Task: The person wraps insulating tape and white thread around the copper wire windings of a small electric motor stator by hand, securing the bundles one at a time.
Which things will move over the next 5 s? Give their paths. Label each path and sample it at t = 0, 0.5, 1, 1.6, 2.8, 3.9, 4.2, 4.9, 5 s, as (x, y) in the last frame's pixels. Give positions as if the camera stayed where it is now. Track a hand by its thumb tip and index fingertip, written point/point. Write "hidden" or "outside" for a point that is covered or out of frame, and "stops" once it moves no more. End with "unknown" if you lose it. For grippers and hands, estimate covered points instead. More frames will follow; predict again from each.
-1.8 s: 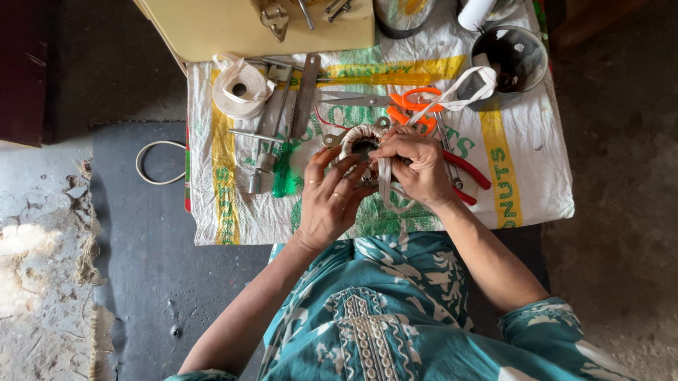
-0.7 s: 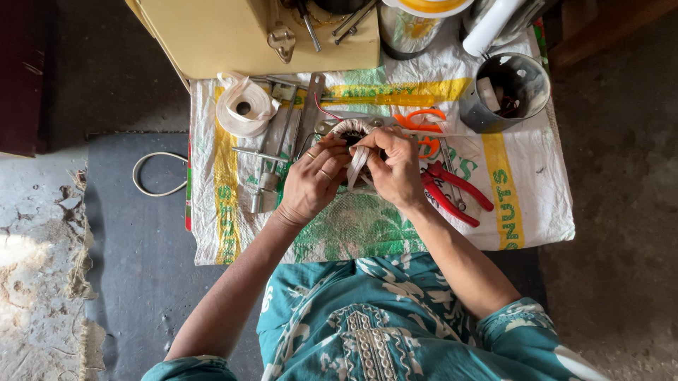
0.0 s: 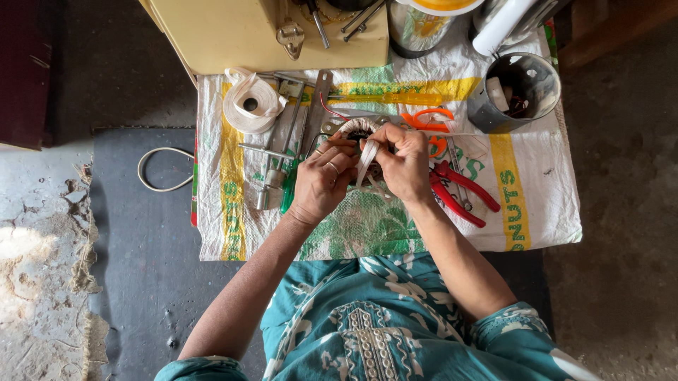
long strip of white cloth tape: (372, 147) (381, 141) (386, 138) (364, 153) (392, 80) (406, 100) (399, 96) stops
left hand: (353, 170)/(355, 160) (353, 167)/(358, 145) (354, 167)/(358, 156) stops
right hand: (364, 142)/(367, 150) (375, 176)/(365, 172) (351, 187)/(352, 179) (381, 138)/(367, 125) (417, 7)/(422, 17) (480, 113)/(487, 113) (429, 142)/(431, 114) (420, 173)/(408, 165) (423, 152)/(417, 146)

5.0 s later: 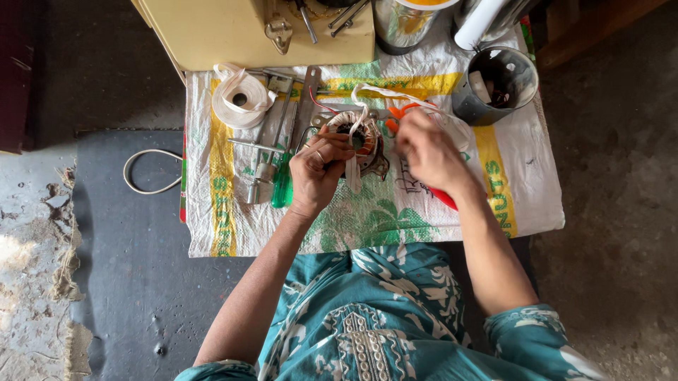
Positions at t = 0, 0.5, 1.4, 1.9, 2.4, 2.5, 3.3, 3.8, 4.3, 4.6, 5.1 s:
long strip of white cloth tape: (390, 93) (383, 93) (383, 91) (366, 106) (362, 111) (361, 111) (362, 110) (361, 109) (359, 126) (355, 141) (347, 117)
right hand: (414, 148)/(408, 142) (382, 160)/(392, 159) (361, 182)/(363, 180) (354, 186)/(361, 183) (370, 185)/(360, 178) (373, 187)/(360, 182) (367, 181)/(369, 183) (361, 174)/(360, 174) (363, 133)/(353, 122) (362, 132)/(360, 133) (347, 93)/(349, 96)

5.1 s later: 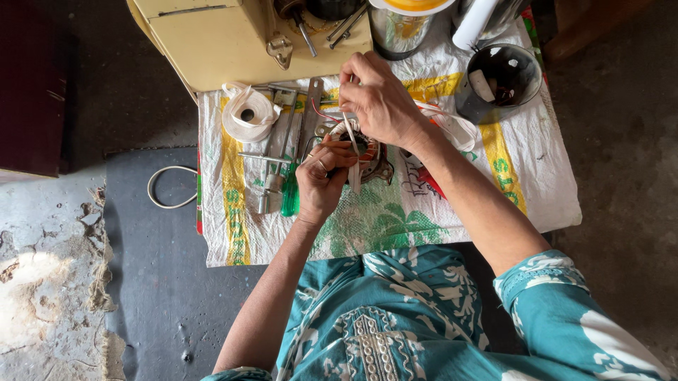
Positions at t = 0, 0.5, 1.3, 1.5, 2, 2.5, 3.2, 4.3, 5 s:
long strip of white cloth tape: (349, 127) (356, 101) (352, 120) stops
right hand: (347, 104)/(349, 106) (353, 56)/(361, 62) (358, 174)/(365, 172) (359, 173)/(365, 172) (376, 177)/(379, 173) (347, 187)/(350, 177) (359, 187)/(365, 179) (366, 175)/(365, 168) (365, 184)/(367, 180)

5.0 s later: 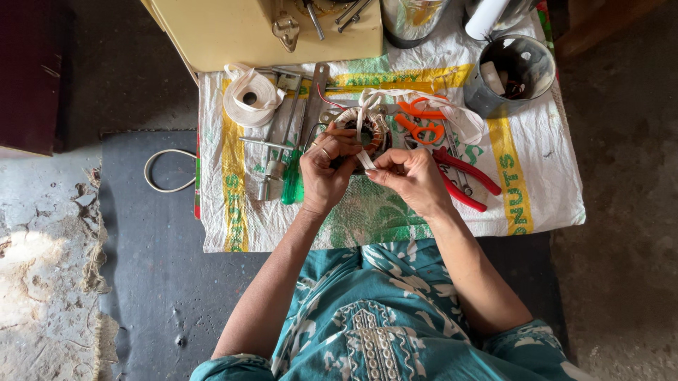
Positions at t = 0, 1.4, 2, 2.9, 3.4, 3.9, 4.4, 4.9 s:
long strip of white cloth tape: (361, 112) (361, 116) (360, 117) (361, 115) (363, 116) (360, 147) (362, 149) (359, 121)
right hand: (370, 175)/(372, 171) (380, 181)/(392, 177) (373, 193)/(380, 174) (387, 175)/(380, 173) (361, 132)/(367, 132) (363, 130)/(361, 130) (363, 121)/(364, 126) (353, 96)/(361, 100)

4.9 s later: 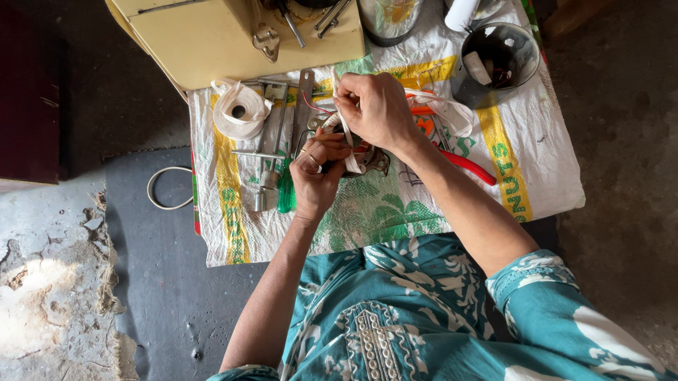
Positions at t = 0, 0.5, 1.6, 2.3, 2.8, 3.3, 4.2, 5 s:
long strip of white cloth tape: (344, 125) (355, 105) (354, 113) (357, 111) (359, 114) stops
right hand: (336, 100)/(345, 103) (357, 70)/(363, 79) (354, 168)/(355, 163) (376, 167)/(375, 167) (360, 173)/(355, 176) (373, 181)/(369, 183) (359, 176)/(357, 181) (359, 184)/(370, 181)

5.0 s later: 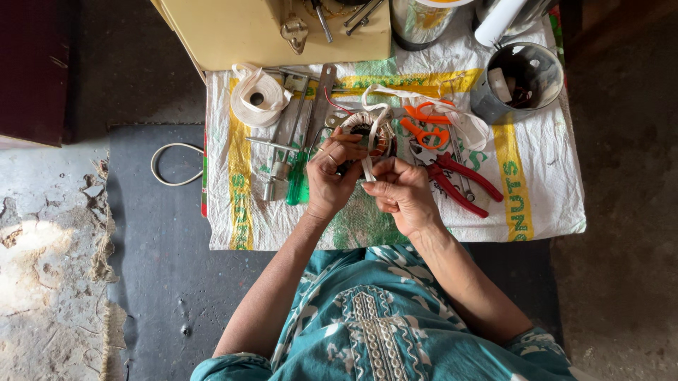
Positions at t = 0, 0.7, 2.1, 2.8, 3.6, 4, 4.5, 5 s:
long strip of white cloth tape: (377, 120) (377, 121) (374, 123) (376, 127) (372, 123) (372, 122) (368, 136) (369, 146)
right hand: (370, 184)/(382, 182) (378, 189)/(384, 186) (375, 161)/(368, 157) (383, 151)/(377, 148) (374, 174)/(370, 171) (370, 192)/(366, 186) (382, 138)/(373, 131) (361, 120)/(356, 120)

